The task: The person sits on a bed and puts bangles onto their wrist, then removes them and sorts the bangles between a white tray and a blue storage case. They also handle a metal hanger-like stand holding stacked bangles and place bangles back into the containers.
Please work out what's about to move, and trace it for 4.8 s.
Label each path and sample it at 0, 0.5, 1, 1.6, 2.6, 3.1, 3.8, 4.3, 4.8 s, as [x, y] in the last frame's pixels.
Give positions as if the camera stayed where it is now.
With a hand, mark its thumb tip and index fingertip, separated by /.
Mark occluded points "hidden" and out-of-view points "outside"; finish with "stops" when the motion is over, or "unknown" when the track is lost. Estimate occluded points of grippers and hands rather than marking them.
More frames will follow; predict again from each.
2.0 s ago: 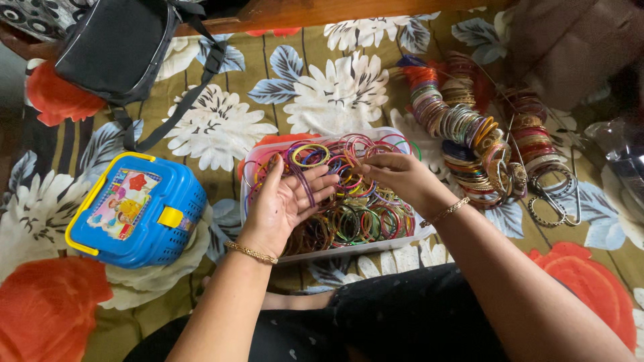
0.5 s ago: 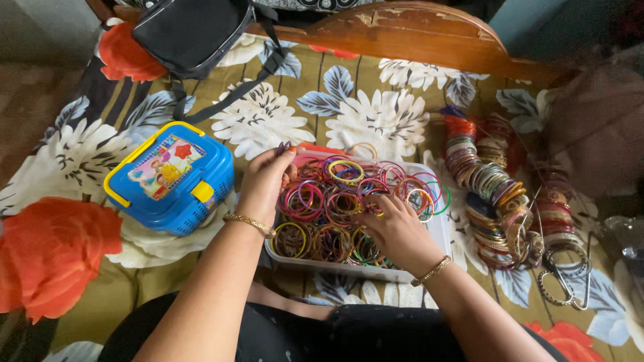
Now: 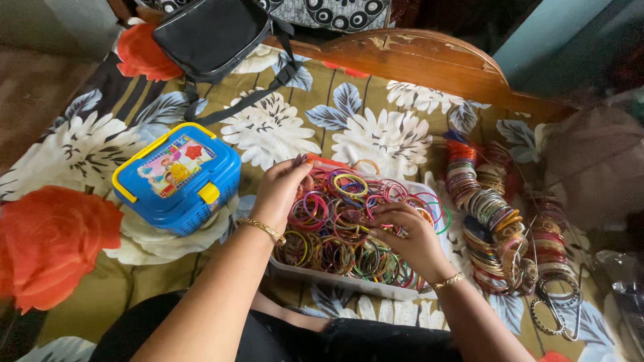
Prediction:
bunch of pink and purple bangles: [300, 161] [325, 171] [315, 167] hidden [303, 204] [306, 204] [306, 183] [273, 170] [282, 172]
left hand: [307, 165]/[310, 174] [330, 175]/[341, 181] [324, 170]/[331, 176] [294, 150]/[307, 159] [311, 218]/[306, 206] [303, 220]/[305, 212] [320, 197]/[320, 183] [269, 152]/[266, 158] [279, 151]/[282, 143]
right hand: [374, 235]/[374, 225] [381, 224]/[377, 215] [393, 225]/[398, 219] [381, 243]/[358, 228] [400, 247]/[396, 248] [402, 245]/[397, 249] [401, 245]/[396, 247] [402, 243]/[396, 245] [401, 241]/[391, 244]

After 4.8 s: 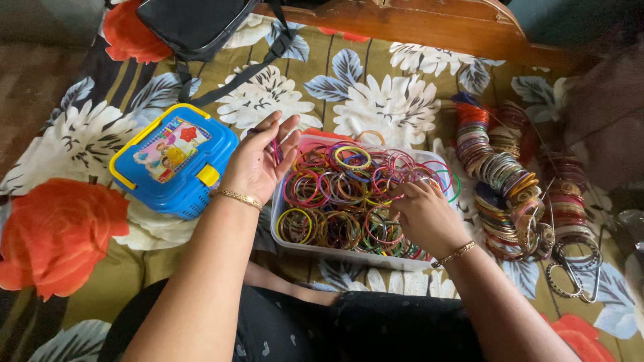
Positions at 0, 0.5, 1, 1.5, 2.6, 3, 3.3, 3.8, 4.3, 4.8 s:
bunch of pink and purple bangles: [276, 151] [282, 159] [284, 151] [286, 152] [293, 159] [290, 151] [290, 151] [277, 149] [290, 153] [285, 148]
pale yellow bangle: [352, 157] [352, 157] [352, 157] [352, 157] [340, 142] [355, 169] [354, 168] [351, 168] [350, 155] [349, 158]
left hand: [271, 128]/[274, 119] [282, 130]/[281, 131] [275, 121]/[302, 126] [288, 129]/[305, 130] [289, 127]/[302, 133] [286, 130]/[304, 125] [285, 128]/[303, 124] [268, 120]/[290, 123] [288, 124]/[302, 129] [282, 128]/[294, 120]
right hand: [404, 217]/[394, 220] [404, 214]/[392, 217] [381, 191]/[375, 186] [338, 169]/[343, 158] [338, 153]/[345, 151] [345, 185]/[359, 179] [322, 187]/[321, 176] [325, 168]/[330, 159] [337, 145]/[339, 133] [332, 166]/[325, 150]

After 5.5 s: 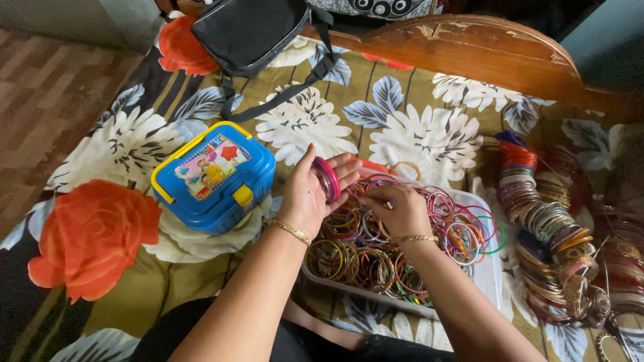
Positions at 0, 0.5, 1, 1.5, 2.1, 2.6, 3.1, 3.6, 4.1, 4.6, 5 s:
bunch of pink and purple bangles: [326, 179] [332, 183] [333, 181] [330, 181] [331, 181] [361, 194] [403, 259] [426, 259] [422, 272] stops
pale yellow bangle: [382, 193] [383, 192] [399, 198] [405, 204] stops
wide gold bangle: hidden hidden hidden hidden hidden hidden hidden [445, 234] [440, 251] stops
left hand: [312, 147]/[349, 156] [317, 150]/[353, 163] [320, 147]/[348, 155] [330, 161]/[341, 152] [334, 160]/[344, 152] [386, 216]/[379, 217] [393, 263]/[398, 254] [409, 246]/[423, 240] [411, 255]/[424, 249] stops
right hand: [362, 203]/[367, 195] [356, 199]/[360, 187] [384, 173]/[385, 172] [418, 161]/[413, 164] [560, 216]/[561, 211] [473, 232]/[472, 227] [457, 235]/[463, 230] [448, 247]/[450, 240] [449, 262]/[444, 256] stops

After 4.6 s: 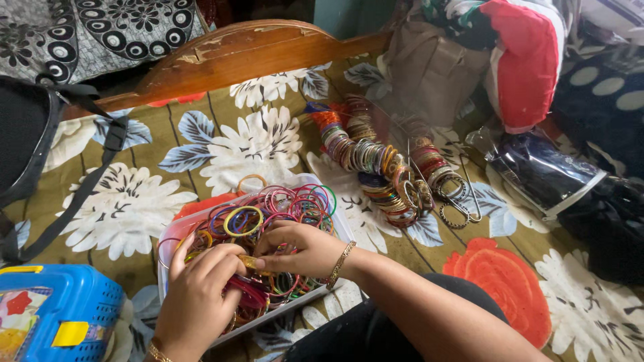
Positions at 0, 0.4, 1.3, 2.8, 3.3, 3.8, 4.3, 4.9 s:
bunch of pink and purple bangles: [247, 292] [248, 292] [243, 290] [230, 277] [225, 275] [224, 269] [215, 266] [206, 263]
wide gold bangle: [249, 261] [250, 263] [251, 266] [244, 260] [252, 256] [260, 252] hidden hidden
left hand: [233, 284]/[236, 272] [234, 284]/[237, 272] [231, 279]/[237, 264] [218, 269]/[222, 254] [216, 270]/[216, 258] [220, 266]/[202, 246] [201, 258]/[200, 244] [192, 254]/[193, 230]
right hand: [259, 269]/[258, 263] [260, 270]/[258, 263] [265, 272]/[261, 262] [264, 278]/[263, 264] [266, 276]/[268, 258] [268, 272]/[274, 255] [286, 258]/[291, 246] [289, 251]/[291, 239]

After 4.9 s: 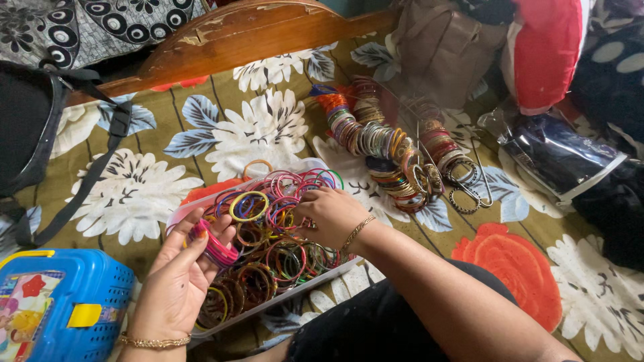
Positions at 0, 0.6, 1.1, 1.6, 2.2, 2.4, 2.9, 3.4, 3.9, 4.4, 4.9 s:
bunch of pink and purple bangles: [215, 246] [219, 242] [219, 260] [216, 263] [217, 261] [217, 263] [217, 262] [216, 264] [214, 262] [223, 259] [225, 260]
metal wire hanger: [476, 173] [476, 173] [477, 155] [477, 143] [482, 132] [479, 132] [468, 135] [426, 141] [429, 143] [424, 130] [464, 88]
white bangles: [458, 166] [458, 166] hidden hidden [458, 163] [455, 159] [457, 160] [451, 166] [466, 179] [441, 175] [466, 142]
black and silver patterned bangles: [463, 188] [463, 188] [460, 167] [462, 171] [464, 172] [460, 173] [459, 177] [448, 191] [447, 190] [420, 191] [457, 119]
left hand: [200, 237]/[202, 213] [208, 238]/[211, 217] [207, 257]/[212, 236] [202, 261]/[207, 242] [203, 259]/[209, 239] [202, 260]/[208, 241] [203, 262]/[208, 242] [203, 261]/[208, 243] [201, 263]/[207, 242] [208, 257]/[214, 237] [213, 256]/[220, 237]
right hand: [298, 235]/[300, 224] [485, 156]/[495, 158] [479, 172]/[476, 170] [458, 173]/[461, 166] [468, 167]/[460, 171] [453, 173]/[458, 169] [444, 182]/[452, 158] [448, 196]/[455, 184] [457, 190]/[467, 193] [440, 178]/[438, 190] [469, 153]/[464, 163]

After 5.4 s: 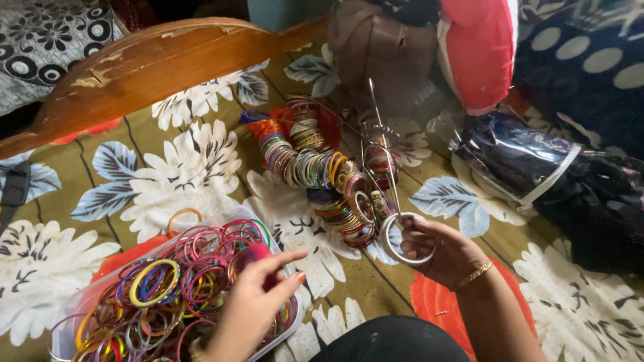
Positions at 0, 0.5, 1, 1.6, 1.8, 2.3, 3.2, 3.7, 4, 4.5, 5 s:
bunch of pink and purple bangles: [252, 259] [367, 215] [361, 229] [371, 255] [372, 256] [372, 259] [364, 260] stops
metal wire hanger: [383, 156] [386, 158] [375, 163] [397, 197] [399, 199] [396, 200] [377, 197] [385, 195] stops
white bangles: [406, 239] [410, 244] [396, 226] [405, 179] [412, 171] [413, 208] [395, 252] [399, 255] [396, 254] [393, 252] [389, 250]
black and silver patterned bangles: hidden hidden hidden hidden hidden [404, 187] [391, 216] [396, 144] [423, 122] [427, 216] [407, 260]
left hand: [300, 284]/[303, 258] [400, 230]/[403, 214] [394, 244]/[392, 237] [410, 283]/[400, 278] [405, 283]/[398, 280] [407, 283]/[396, 279] [396, 261]/[388, 271] [402, 268]/[384, 278] [401, 269]/[385, 278] [398, 262]/[381, 273] [402, 257]/[378, 282]
right hand: [421, 217]/[407, 222] [421, 223]/[414, 229] [406, 201]/[396, 210] [413, 160]/[402, 169] [416, 151]/[406, 164] [414, 199]/[402, 194] [407, 229]/[403, 217] [407, 162]/[409, 149] [428, 120]/[431, 126] [426, 223]/[422, 218] [400, 282]/[403, 269]

